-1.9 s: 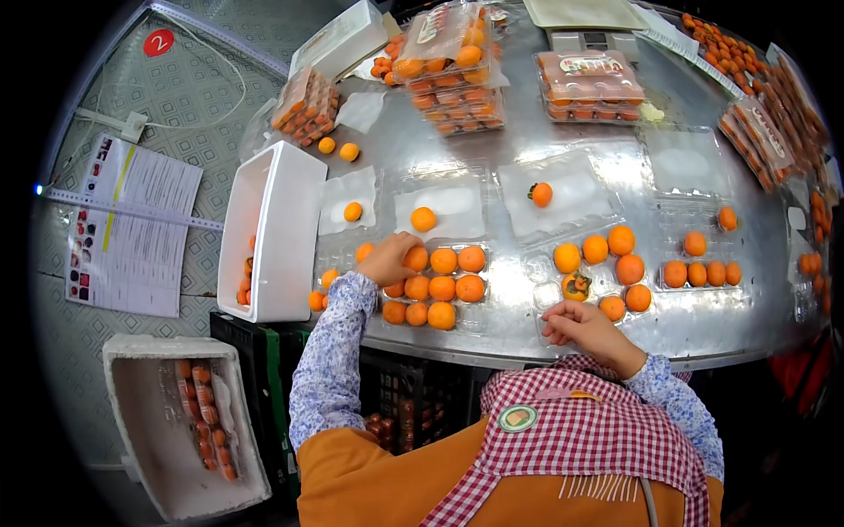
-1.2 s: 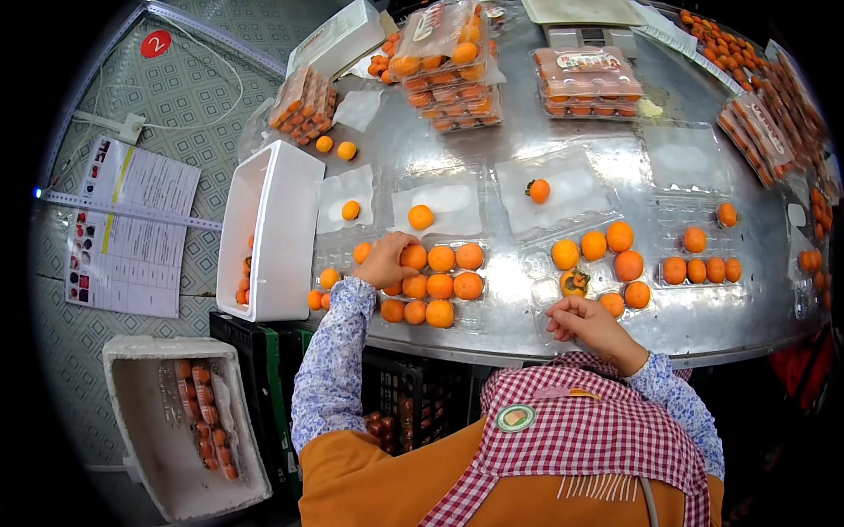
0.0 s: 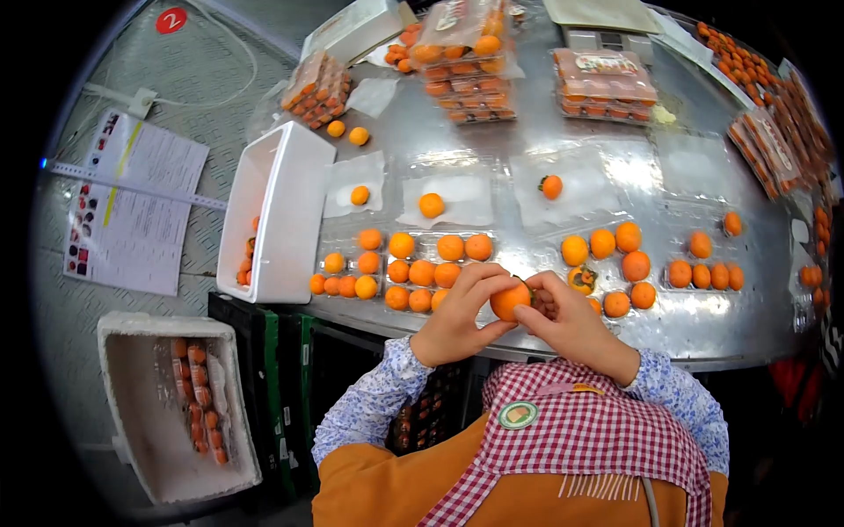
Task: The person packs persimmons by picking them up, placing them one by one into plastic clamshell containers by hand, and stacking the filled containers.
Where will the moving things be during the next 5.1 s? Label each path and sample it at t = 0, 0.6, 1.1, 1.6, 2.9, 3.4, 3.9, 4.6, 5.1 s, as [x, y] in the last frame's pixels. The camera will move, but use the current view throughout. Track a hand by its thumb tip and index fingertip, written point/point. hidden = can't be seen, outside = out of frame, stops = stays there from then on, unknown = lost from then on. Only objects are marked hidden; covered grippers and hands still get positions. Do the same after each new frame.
orange persimmon: [510, 299] [341, 241] [356, 240] stops
large reddish-orange persimmon: [636, 266] [636, 266] [636, 266] [637, 265] [646, 287] [635, 300] [617, 296] [607, 291] [603, 299]
left hand: [512, 322]/[516, 282] [346, 253]/[338, 232] [356, 225]/[353, 205] [566, 275]/[561, 271] [634, 310]/[644, 261] [634, 308]/[637, 275] [607, 270]/[613, 259] [593, 280]/[606, 273] [604, 293]/[609, 276]
right hand: [519, 312]/[522, 288] [527, 327]/[523, 323] [653, 285]/[652, 280] [632, 276]/[651, 255] [668, 287]/[639, 275] [657, 296]/[636, 282] [640, 288]/[610, 292] [636, 289]/[608, 297] [628, 290]/[603, 300]

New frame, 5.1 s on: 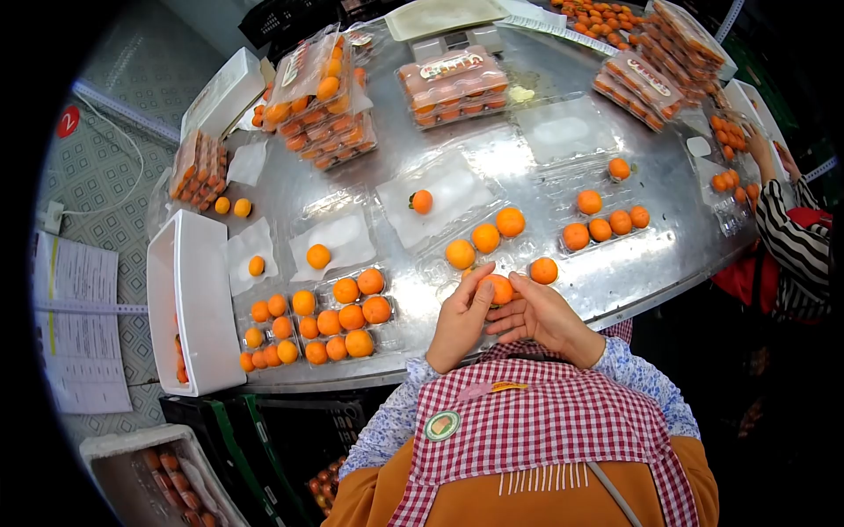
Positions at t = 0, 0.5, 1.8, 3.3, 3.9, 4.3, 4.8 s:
large reddish-orange persimmon: [496, 290] [499, 291] [497, 293] [497, 298] [490, 295] [352, 305] [319, 296]
left hand: [490, 285]/[493, 267] [481, 282]/[492, 270] [499, 313]/[486, 271] [512, 319]/[488, 278] [503, 315]/[477, 273] [366, 317]/[338, 291] [326, 309]/[313, 284]
right hand: [515, 273]/[497, 291] [517, 273]/[493, 297] [510, 290]/[505, 273] [507, 299]/[505, 285] [513, 291]/[504, 279] [492, 316]/[479, 306] [494, 318]/[486, 317]

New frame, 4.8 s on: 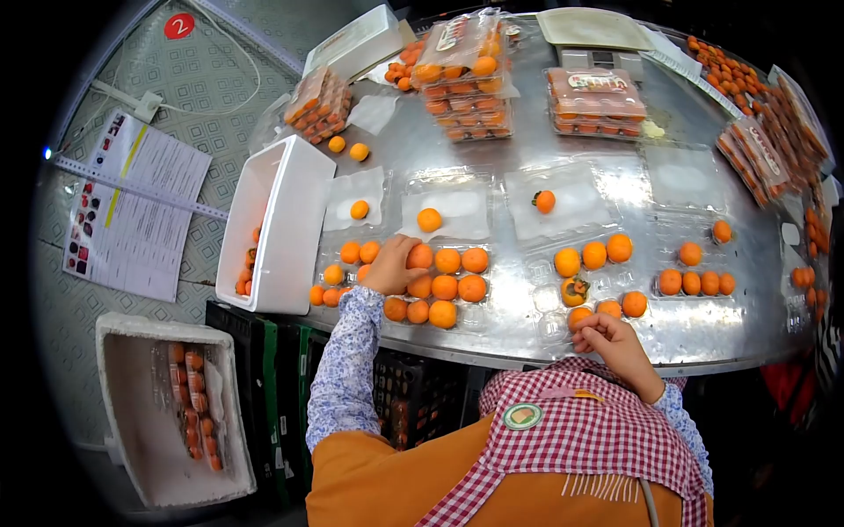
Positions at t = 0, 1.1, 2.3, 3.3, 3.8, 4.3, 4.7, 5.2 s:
yellow-orange persimmon: [430, 220] [430, 220] [418, 197] [431, 195] stops
white padding sheet: [444, 215] [444, 215] [446, 195] stops
left hand: [424, 272]/[420, 244] [406, 210]/[398, 200] [419, 199]/[419, 187] [572, 296]/[582, 277] [589, 310]/[592, 296] [620, 313]/[623, 298] [610, 303]/[624, 307] [617, 307]/[638, 315]
right hand: [585, 331]/[577, 328] [586, 329]/[580, 329] [494, 209]/[504, 190] [637, 326]/[640, 292] [638, 318]/[654, 288] [620, 330]/[641, 292] [638, 326]/[650, 302] [623, 336]/[645, 300]

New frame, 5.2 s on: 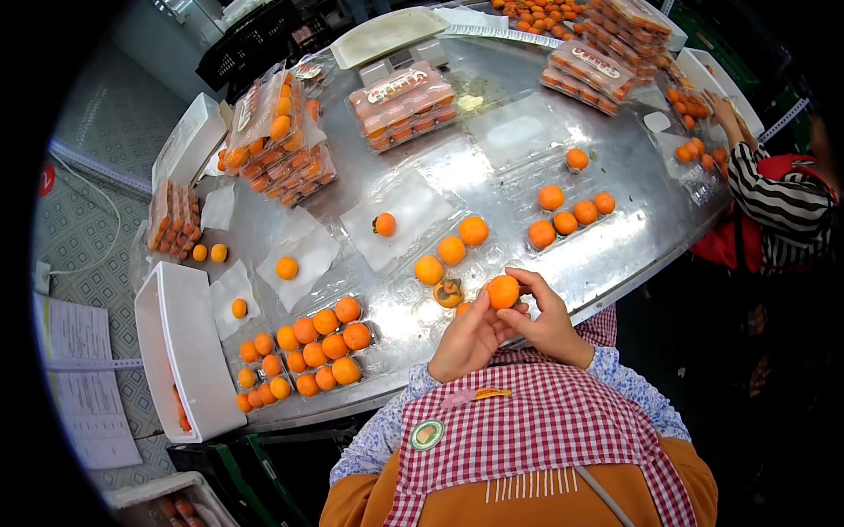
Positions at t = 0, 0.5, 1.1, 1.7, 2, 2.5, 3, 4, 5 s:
orange persimmon: [502, 291] [494, 296] [476, 301] [318, 352] [246, 376] [251, 366] [256, 374] stops
orange persimmon: [491, 294] [491, 294] [491, 294] [491, 294] [491, 294] [491, 294] [490, 290] [476, 303] [478, 304]
left hand: [481, 294]/[511, 288] [485, 304]/[488, 277] [471, 308]/[470, 287] [340, 348]/[326, 326] [253, 372]/[239, 368] [252, 350]/[243, 346] [434, 334]/[434, 324] [465, 315]/[466, 291] [474, 321]/[460, 292]
right hand: [503, 316]/[508, 272] [516, 302]/[506, 277] [492, 318]/[488, 280] [399, 374]/[367, 340] [453, 328]/[445, 322] [510, 306]/[500, 280] [495, 303]/[483, 269] [497, 298]/[487, 285] [483, 327]/[480, 288]

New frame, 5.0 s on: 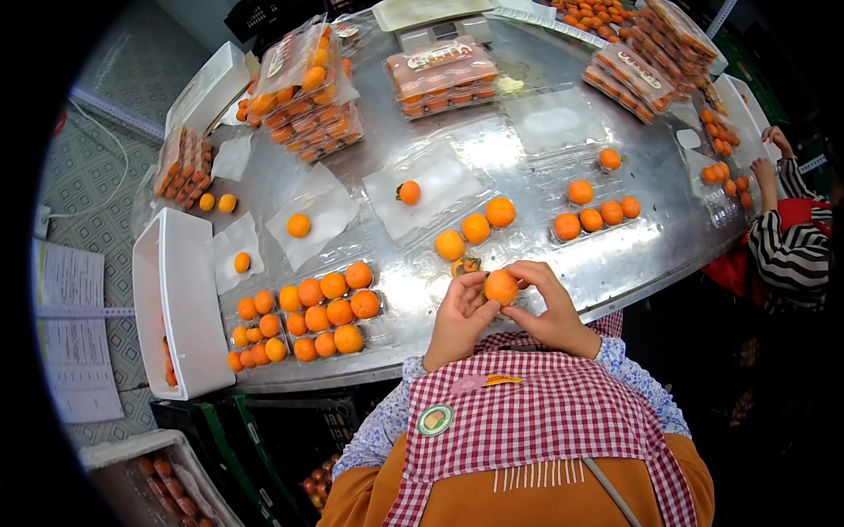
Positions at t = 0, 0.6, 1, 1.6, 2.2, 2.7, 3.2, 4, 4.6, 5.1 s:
left hand: [496, 303]/[484, 273] [487, 304]/[481, 264] [492, 300]/[484, 263] [493, 283]/[506, 267] [489, 280]/[510, 265] [483, 275]/[512, 274] [495, 283]/[494, 270] [482, 277]/[505, 270] [498, 290]/[493, 263] [513, 305]/[498, 263]
right hand: [505, 312]/[510, 271] [507, 309]/[511, 275] [504, 309]/[513, 267] [510, 303]/[519, 263] [513, 304]/[526, 257] [503, 310]/[506, 269] [507, 305]/[515, 272] [505, 306]/[518, 276] [513, 298]/[528, 270] [521, 290]/[522, 265]

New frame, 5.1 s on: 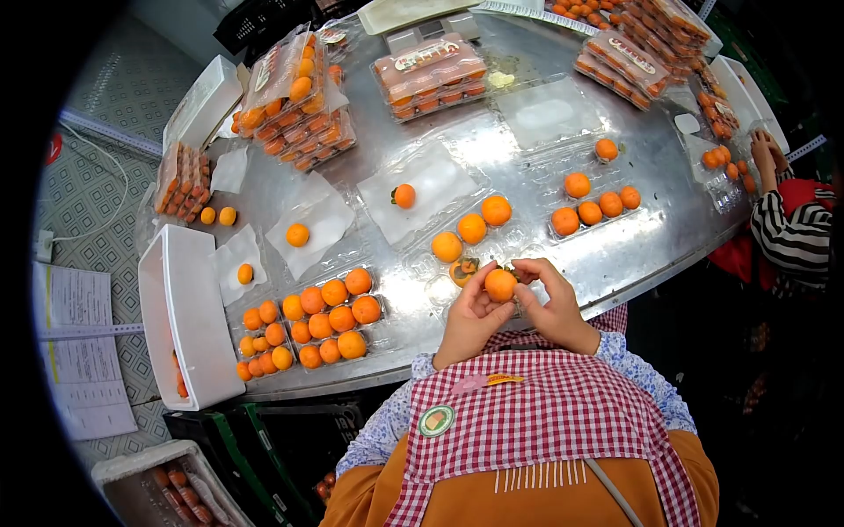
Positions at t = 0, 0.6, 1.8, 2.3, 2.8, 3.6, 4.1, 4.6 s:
orange persimmon: [500, 285] [507, 283] [553, 192] stops
left hand: [510, 305]/[494, 263] [509, 305]/[496, 268] [493, 292]/[503, 278] [467, 292]/[476, 279] [439, 309]/[441, 300] [446, 299]/[448, 292] [495, 310]/[475, 268] [491, 310]/[472, 269]
right hand: [518, 290]/[517, 264] [519, 291]/[512, 260] [555, 207]/[550, 179] [558, 200]/[549, 182] [489, 314]/[497, 295] [483, 300]/[493, 273] [500, 276]/[493, 274] [504, 276]/[492, 271]

